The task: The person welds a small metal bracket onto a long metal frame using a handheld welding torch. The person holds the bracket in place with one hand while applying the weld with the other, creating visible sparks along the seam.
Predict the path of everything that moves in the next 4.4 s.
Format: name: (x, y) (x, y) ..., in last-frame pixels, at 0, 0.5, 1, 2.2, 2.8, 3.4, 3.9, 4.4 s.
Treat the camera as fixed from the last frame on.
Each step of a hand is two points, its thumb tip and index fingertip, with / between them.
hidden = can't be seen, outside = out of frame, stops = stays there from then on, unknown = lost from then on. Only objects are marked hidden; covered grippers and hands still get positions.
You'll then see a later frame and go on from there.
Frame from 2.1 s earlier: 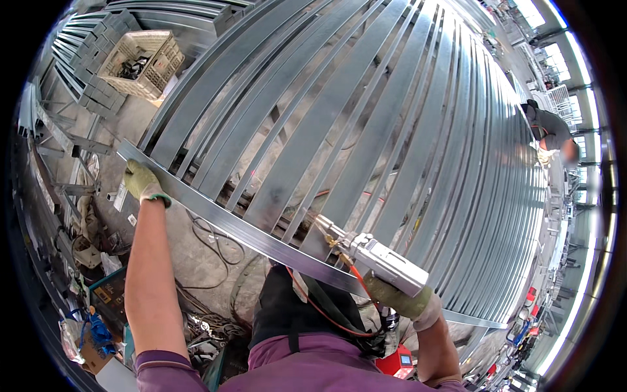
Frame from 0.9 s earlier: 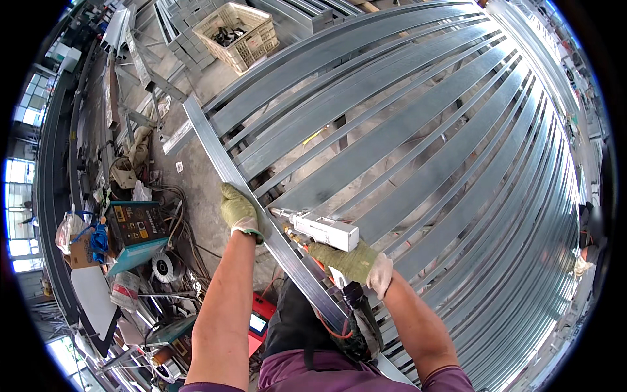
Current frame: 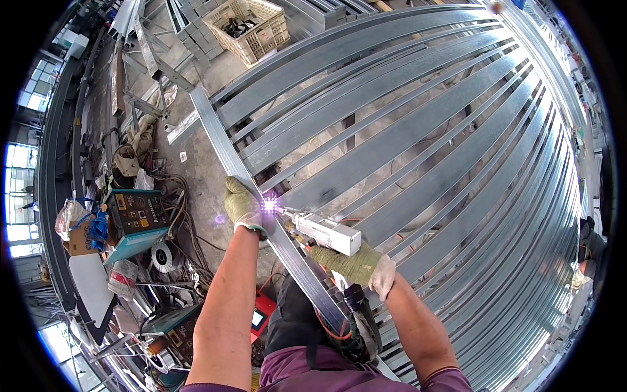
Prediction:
white and silver handheld welding torch: (322, 232) (324, 233) (325, 235) (327, 240) (331, 243) (333, 246) stops
right hand: (314, 257)/(313, 245) (317, 260)/(313, 241) (317, 257)/(315, 247) (319, 261)/(320, 259) (321, 264)/(322, 261) (323, 268)/(320, 253) (325, 272)/(322, 254) (325, 273)/(323, 256)

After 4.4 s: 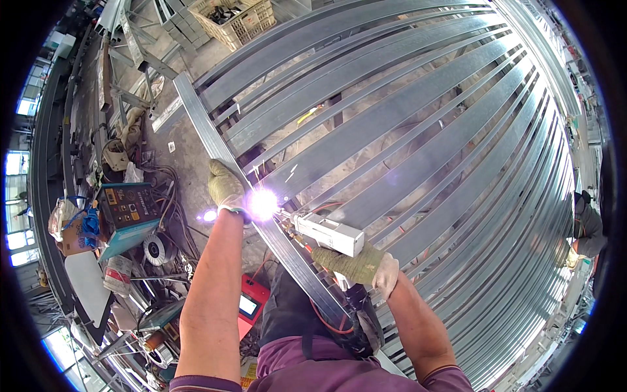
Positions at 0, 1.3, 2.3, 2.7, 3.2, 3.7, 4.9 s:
white and silver handheld welding torch: (325, 232) (331, 238) (333, 243) (337, 247) (339, 257) (336, 258) (339, 265)
right hand: (315, 258)/(312, 239) (320, 263)/(315, 244) (322, 268)/(320, 250) (328, 271)/(326, 258) (331, 283)/(328, 263) (328, 283)/(325, 262) (331, 290)/(329, 266)

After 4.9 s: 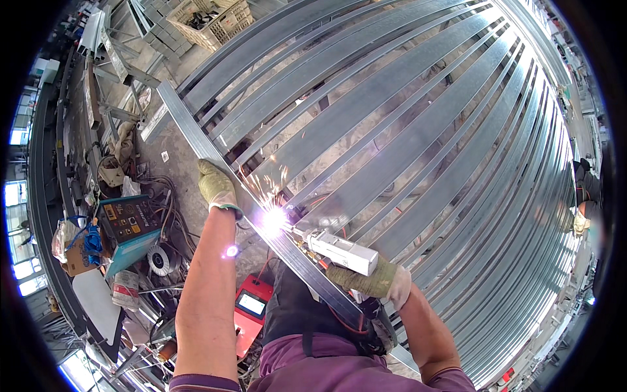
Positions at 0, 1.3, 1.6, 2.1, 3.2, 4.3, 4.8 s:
white and silver handheld welding torch: (337, 252) (339, 258) (337, 257) (332, 258) (347, 259) stops
left hand: (199, 158)/(213, 165) (205, 155)/(220, 156) (203, 154)/(220, 153) (206, 151)/(221, 154) (215, 177)/(227, 182) stops
right hand: (331, 279)/(327, 255) (331, 284)/(333, 261) (326, 284)/(332, 255) (322, 286)/(330, 260) (351, 276)/(333, 262) (350, 279)/(335, 262) (352, 285)/(336, 265)

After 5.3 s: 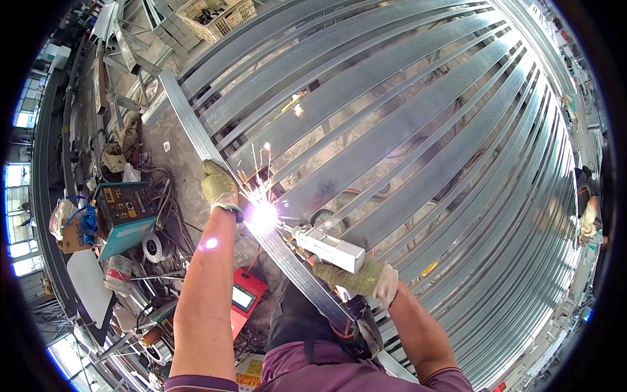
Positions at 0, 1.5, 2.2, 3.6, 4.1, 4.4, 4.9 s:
white and silver handheld welding torch: (325, 248) (330, 253) (333, 256) (337, 262) (338, 264) stops
right hand: (331, 264)/(316, 253) (330, 277)/(319, 259) (328, 282)/(319, 260) (333, 288)/(325, 267) (332, 289)/(327, 270) (338, 288)/(329, 269) (337, 290)/(330, 269)

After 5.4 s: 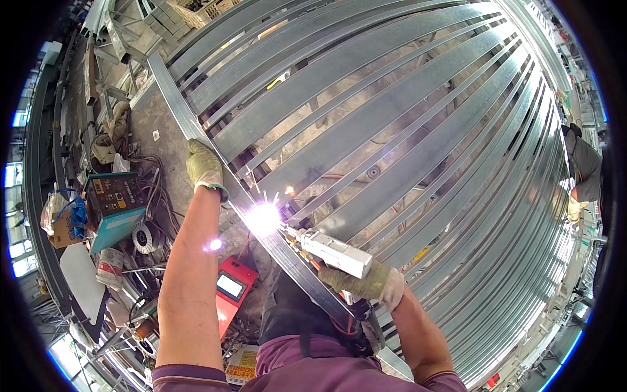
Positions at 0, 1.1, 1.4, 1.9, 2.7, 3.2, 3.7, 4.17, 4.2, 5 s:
white and silver handheld welding torch: (332, 252) (342, 263) (339, 265) (340, 265) (341, 267) (343, 269) (344, 271) (368, 273) (371, 275) (504, 322)
left hand: (190, 139)/(203, 148) (189, 137)/(203, 151) (188, 138)/(203, 152) (188, 138)/(205, 150) (188, 137)/(204, 149) (188, 137)/(201, 149) (188, 136)/(200, 150) (189, 136)/(204, 146) (190, 135)/(204, 146) (232, 179)/(248, 176)
right hand: (324, 276)/(317, 254) (336, 290)/(331, 268) (334, 290)/(328, 268) (334, 292)/(327, 268) (336, 293)/(330, 271) (338, 295)/(331, 273) (339, 296)/(333, 273) (362, 294)/(354, 285) (363, 296)/(355, 286) (489, 337)/(474, 322)

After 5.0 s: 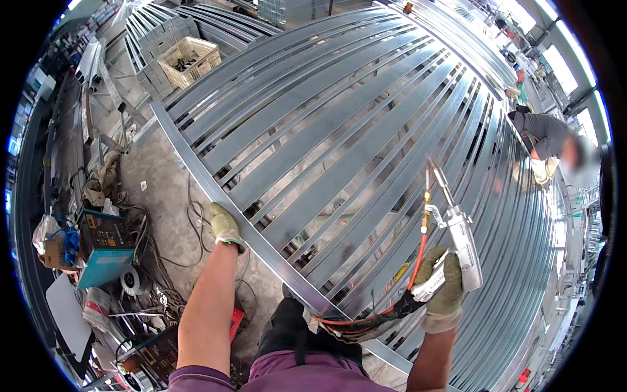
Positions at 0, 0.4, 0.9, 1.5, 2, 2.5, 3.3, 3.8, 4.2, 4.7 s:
white and silver handheld welding torch: (458, 241) (382, 235) (318, 243) (310, 241) (310, 243) (309, 245) (311, 246) (313, 248) stops
left hand: (209, 202)/(222, 205) (212, 210)/(221, 216) (212, 212)/(221, 222) (212, 213)/(218, 221) stops
right hand: (448, 257)/(430, 256) (377, 261)/(378, 260) (315, 259)/(311, 252) (305, 257)/(301, 254) (305, 260)/(300, 253) (305, 264)/(300, 254) (307, 265)/(304, 260) (308, 266)/(304, 262) (310, 267)/(306, 262) (317, 264)/(308, 262)

